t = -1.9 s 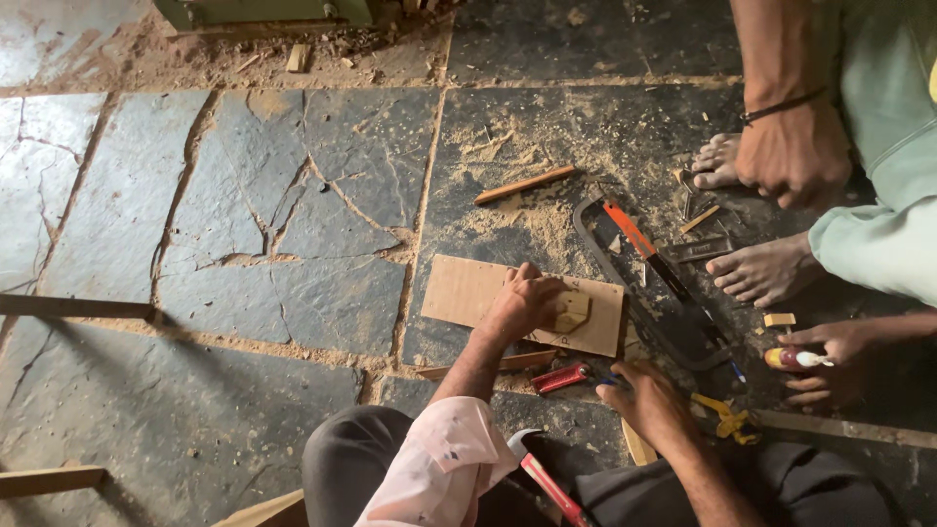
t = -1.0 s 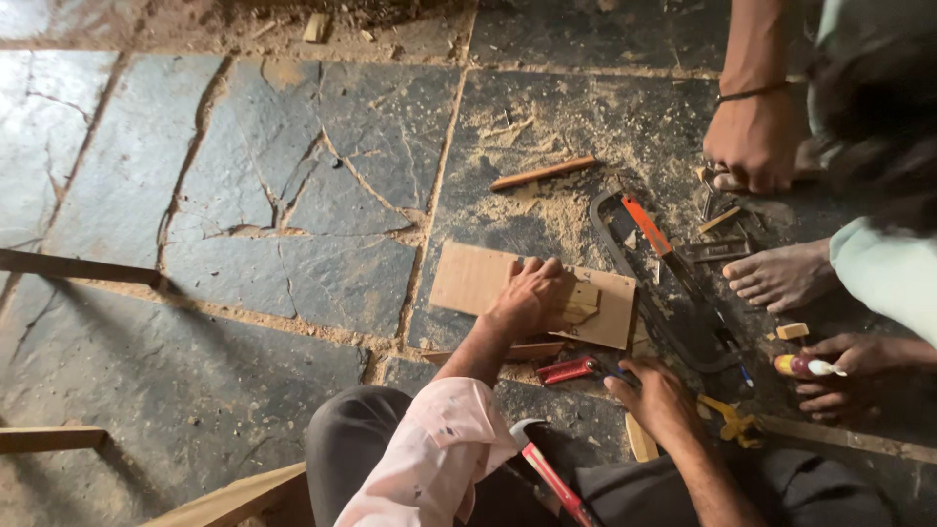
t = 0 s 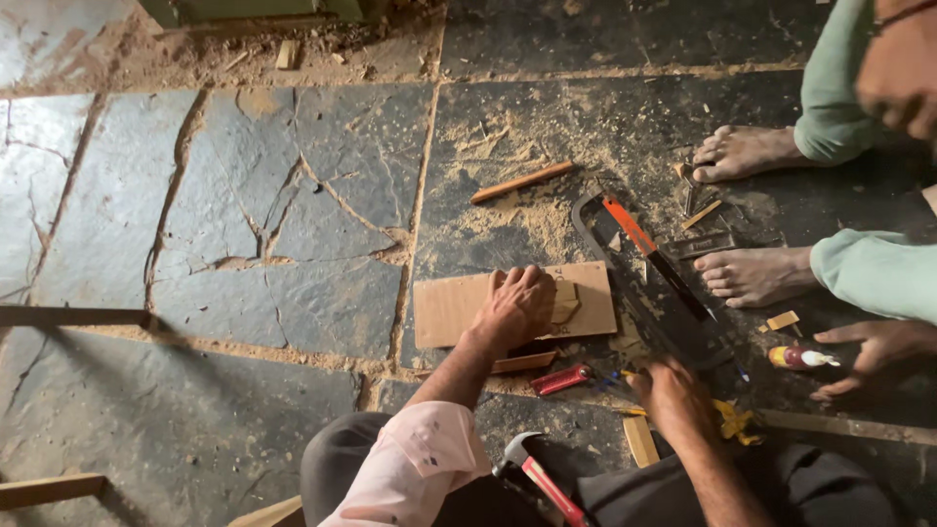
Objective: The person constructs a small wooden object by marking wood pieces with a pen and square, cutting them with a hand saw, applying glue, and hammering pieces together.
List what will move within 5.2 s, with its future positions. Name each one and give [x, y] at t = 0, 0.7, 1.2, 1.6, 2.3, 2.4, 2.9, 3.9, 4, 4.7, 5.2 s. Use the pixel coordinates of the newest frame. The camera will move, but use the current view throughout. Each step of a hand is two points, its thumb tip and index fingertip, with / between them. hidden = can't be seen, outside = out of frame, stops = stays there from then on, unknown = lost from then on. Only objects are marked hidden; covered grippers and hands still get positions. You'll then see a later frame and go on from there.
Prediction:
small stacked wooden piece: [562, 302] [549, 308] [541, 309] stops
red-handled bevel square: [583, 373] [583, 373] [580, 384] [565, 301] [557, 302] [557, 301] [555, 302] stops
left hand: [548, 318]/[545, 281] [542, 345]/[520, 335] [574, 391]/[560, 362] [538, 279]/[541, 267] [540, 289]/[537, 265] [539, 289]/[536, 265] [536, 288]/[534, 269] [535, 290]/[529, 269] stops
right hand: [633, 377]/[639, 363] [615, 400]/[625, 371] [598, 401]/[597, 387] [601, 361]/[603, 334] [593, 360]/[588, 330] [594, 360]/[587, 331] [593, 358]/[587, 338] [590, 359]/[583, 340] stops

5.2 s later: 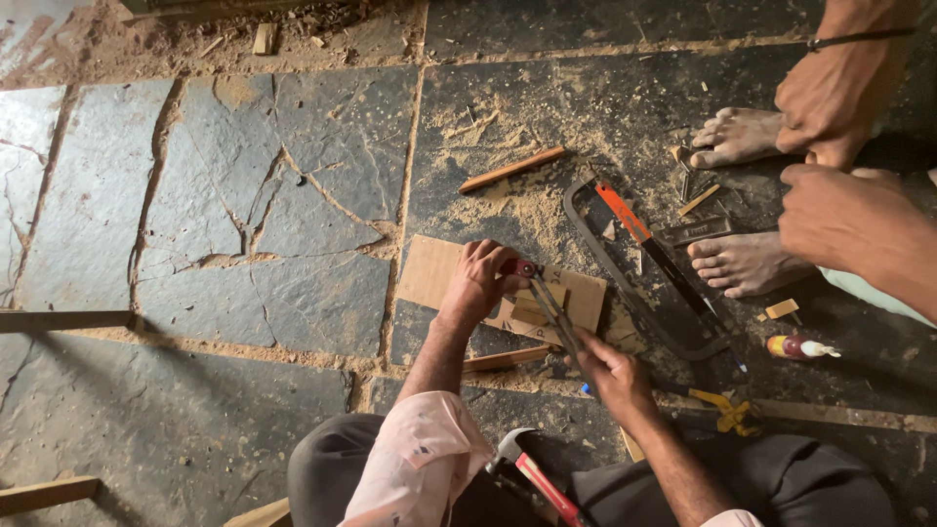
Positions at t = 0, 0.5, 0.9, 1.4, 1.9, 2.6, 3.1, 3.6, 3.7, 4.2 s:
plywood board with black lettering: [502, 293] [502, 293] [502, 293] [502, 293] [502, 293] [502, 293] [502, 293] [496, 298] [497, 307] [503, 313]
red-handled bevel square: [543, 296] [541, 295] [541, 296] [541, 295] [539, 294] [540, 294] [546, 282] [643, 255] stops
left hand: [528, 287]/[517, 257] [523, 288]/[516, 258] [520, 279]/[518, 258] [520, 278]/[518, 258] [522, 284]/[517, 258] [522, 285]/[517, 257] [523, 260]/[517, 230] [543, 323]/[545, 277] [545, 326]/[539, 281] [531, 303]/[545, 297]
right hand: [584, 355]/[577, 329] [581, 357]/[575, 333] [584, 355]/[579, 333] [583, 355]/[579, 332] [586, 356]/[580, 333] [587, 356]/[579, 335] [589, 350]/[584, 327] [656, 320]/[655, 302] [650, 321]/[662, 304] [588, 328]/[598, 303]

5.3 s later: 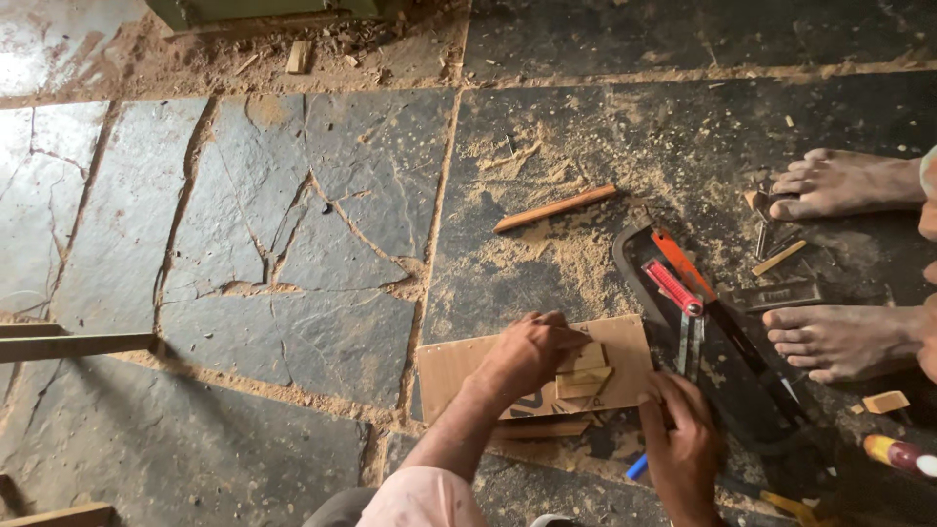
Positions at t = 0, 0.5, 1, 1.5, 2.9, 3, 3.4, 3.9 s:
left hand: [575, 348]/[586, 341] [556, 372]/[571, 342] [562, 374]/[570, 340] [555, 368]/[562, 349] [547, 318]/[541, 332] [547, 318]/[543, 332] [555, 322]/[546, 324] [760, 355]/[745, 350]
right hand: [648, 397]/[654, 378] [646, 400]/[655, 377] [643, 400]/[653, 378] [637, 401]/[650, 379] [792, 475]/[838, 463] [731, 486]/[747, 464] [633, 500]/[636, 500] [890, 306]/[881, 314]

